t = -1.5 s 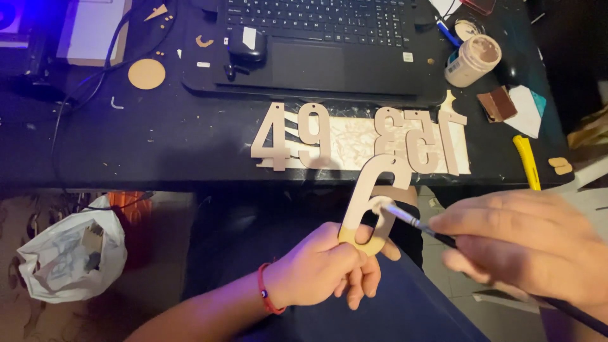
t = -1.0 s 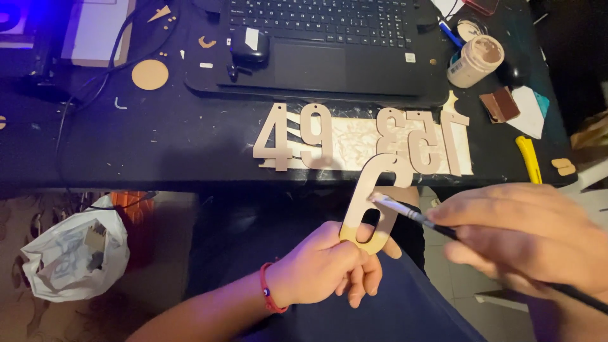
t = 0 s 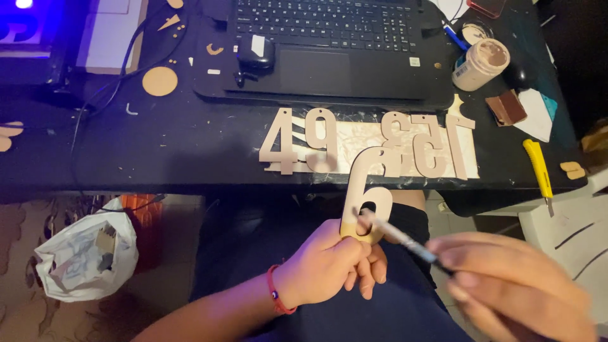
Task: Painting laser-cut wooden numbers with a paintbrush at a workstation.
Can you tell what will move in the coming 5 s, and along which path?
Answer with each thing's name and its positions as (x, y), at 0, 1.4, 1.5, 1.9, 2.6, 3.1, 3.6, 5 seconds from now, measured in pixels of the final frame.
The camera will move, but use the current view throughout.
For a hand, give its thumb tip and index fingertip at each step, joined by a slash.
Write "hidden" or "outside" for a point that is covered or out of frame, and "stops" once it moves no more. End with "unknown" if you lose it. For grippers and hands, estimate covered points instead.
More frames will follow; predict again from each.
wooden number 6: (370, 195) (387, 214) (400, 225) (384, 206) (423, 182) (415, 173) (403, 180) (310, 185)
black-handled paintbrush: (456, 278) outside outside (553, 165) (521, 156) (517, 151) (502, 158) outside
left hand: (361, 252)/(395, 250) (343, 254)/(364, 246) (345, 238)/(359, 235) (360, 192)/(353, 200) (355, 208)/(351, 162) (397, 234)/(361, 186) (385, 233)/(357, 188) (281, 186)/(312, 169)
right hand: (445, 284)/(450, 271) outside/(591, 198) outside/(585, 209) (524, 199)/(533, 180) (467, 147)/(502, 145) (465, 144)/(497, 143) (448, 151)/(480, 148) outside

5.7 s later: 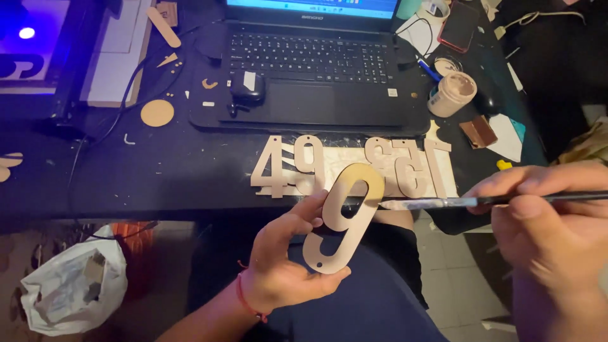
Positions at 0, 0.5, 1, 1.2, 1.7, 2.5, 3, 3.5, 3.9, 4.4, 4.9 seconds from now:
wooden number 6: (346, 218) (340, 225) (341, 232) (341, 232) (343, 232) (338, 236) (338, 234) (337, 235) (342, 238) stops
black-handled paintbrush: (503, 199) (499, 212) (488, 235) (506, 228) (481, 267) (498, 270) (455, 299) (448, 295) (467, 283) (476, 257) (477, 254)
left hand: (345, 270)/(311, 229) (343, 276)/(300, 240) (343, 281)/(295, 247) (344, 278)/(296, 249) (342, 276)/(296, 252) (341, 281)/(291, 251) (340, 277)/(289, 251) (337, 274)/(288, 250) (340, 283)/(293, 255) (339, 283)/(294, 258) (340, 279)/(297, 253)
right hand: (519, 200)/(528, 188) (512, 212)/(525, 199) (479, 241)/(488, 232) (526, 242)/(533, 234) (498, 282)/(507, 271) (514, 284)/(517, 283) (460, 303)/(456, 293) (453, 303)/(432, 277) (479, 285)/(452, 262) (479, 267)/(459, 246) (491, 266)/(476, 257)

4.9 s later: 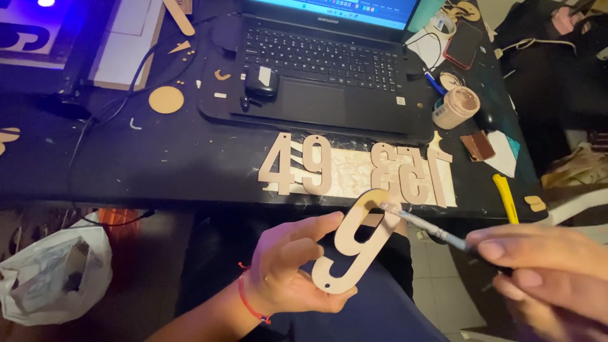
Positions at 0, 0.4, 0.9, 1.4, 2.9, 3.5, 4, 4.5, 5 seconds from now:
black-handled paintbrush: (494, 259) (431, 285) (475, 255) (448, 273) (507, 248) (521, 260) (513, 271) (469, 283) (462, 282)
left hand: (352, 278)/(317, 249) (353, 267)/(317, 245) (349, 272)/(315, 250) (350, 269)/(319, 244) (354, 276)/(317, 270) (353, 272)/(314, 273) (352, 277)/(313, 272) (349, 277)/(311, 271) (347, 276)/(308, 272)
right hand: (507, 272)/(494, 262) (440, 289)/(425, 273) (488, 286)/(500, 263) (451, 283)/(432, 260) (503, 246)/(519, 243) (533, 258)/(549, 264) (524, 275)/(534, 273) (475, 294)/(489, 283) (461, 295)/(464, 276)

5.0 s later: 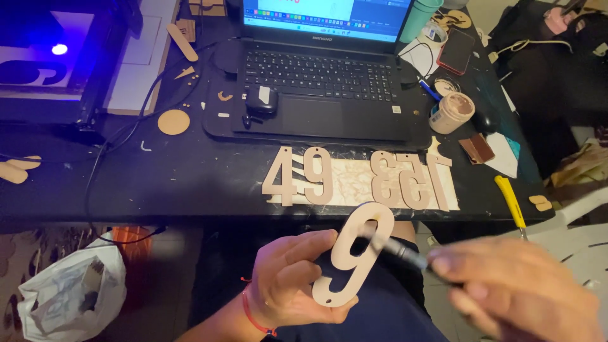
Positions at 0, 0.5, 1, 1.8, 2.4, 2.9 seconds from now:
black-handled paintbrush: (456, 281) (493, 263) (549, 274) (500, 252) (475, 271) (492, 228)
left hand: (348, 282)/(309, 278) (345, 278)/(306, 282) (347, 274)/(307, 276) (350, 280)/(311, 274) (357, 283)/(317, 256) (354, 288)/(311, 263)
right hand: (456, 294)/(456, 275) (509, 271)/(492, 264) (568, 297)/(544, 268) (511, 258)/(516, 242) (484, 277)/(490, 271) (503, 240)/(506, 234)

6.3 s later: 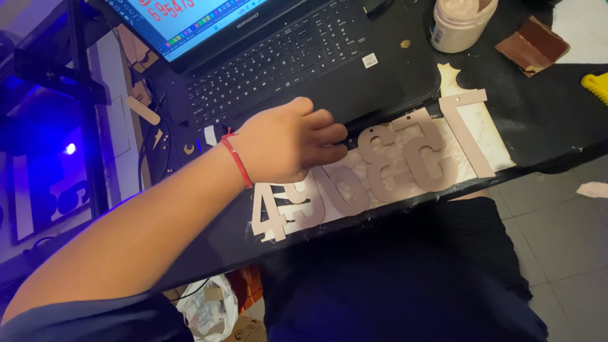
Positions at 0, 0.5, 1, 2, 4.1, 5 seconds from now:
black-handled paintbrush: hidden hidden outside outside outside (487, 179)
wooden number 7: (464, 130) (464, 130) (464, 130) (473, 205) outside (464, 133)
left hand: (313, 146)/(331, 149) (326, 142)/(346, 147) (325, 233)/(312, 237) (397, 257)/(409, 214) (227, 249)/(209, 239) (237, 246)/(235, 244)

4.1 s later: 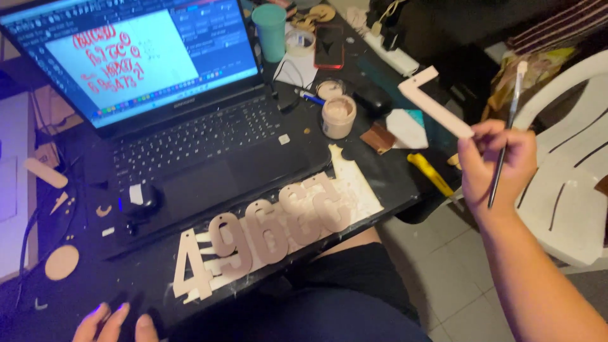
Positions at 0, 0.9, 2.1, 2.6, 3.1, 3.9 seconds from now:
black-handled paintbrush: (507, 133) (372, 216) (528, 220) (453, 152) (467, 150) (377, 215)
wooden number 7: (433, 106) (351, 185) stops
wooden number 5: (328, 201) (328, 201) (420, 171) (560, 127) (565, 138) (337, 204)
left hand: (145, 317)/(124, 307) (157, 313)/(155, 311) unknown
right hand: (468, 136)/(494, 147) (336, 239)/(364, 230) (418, 233)/(472, 246) (567, 209)/(494, 159) (556, 232)/(505, 195) (343, 228)/(366, 235)

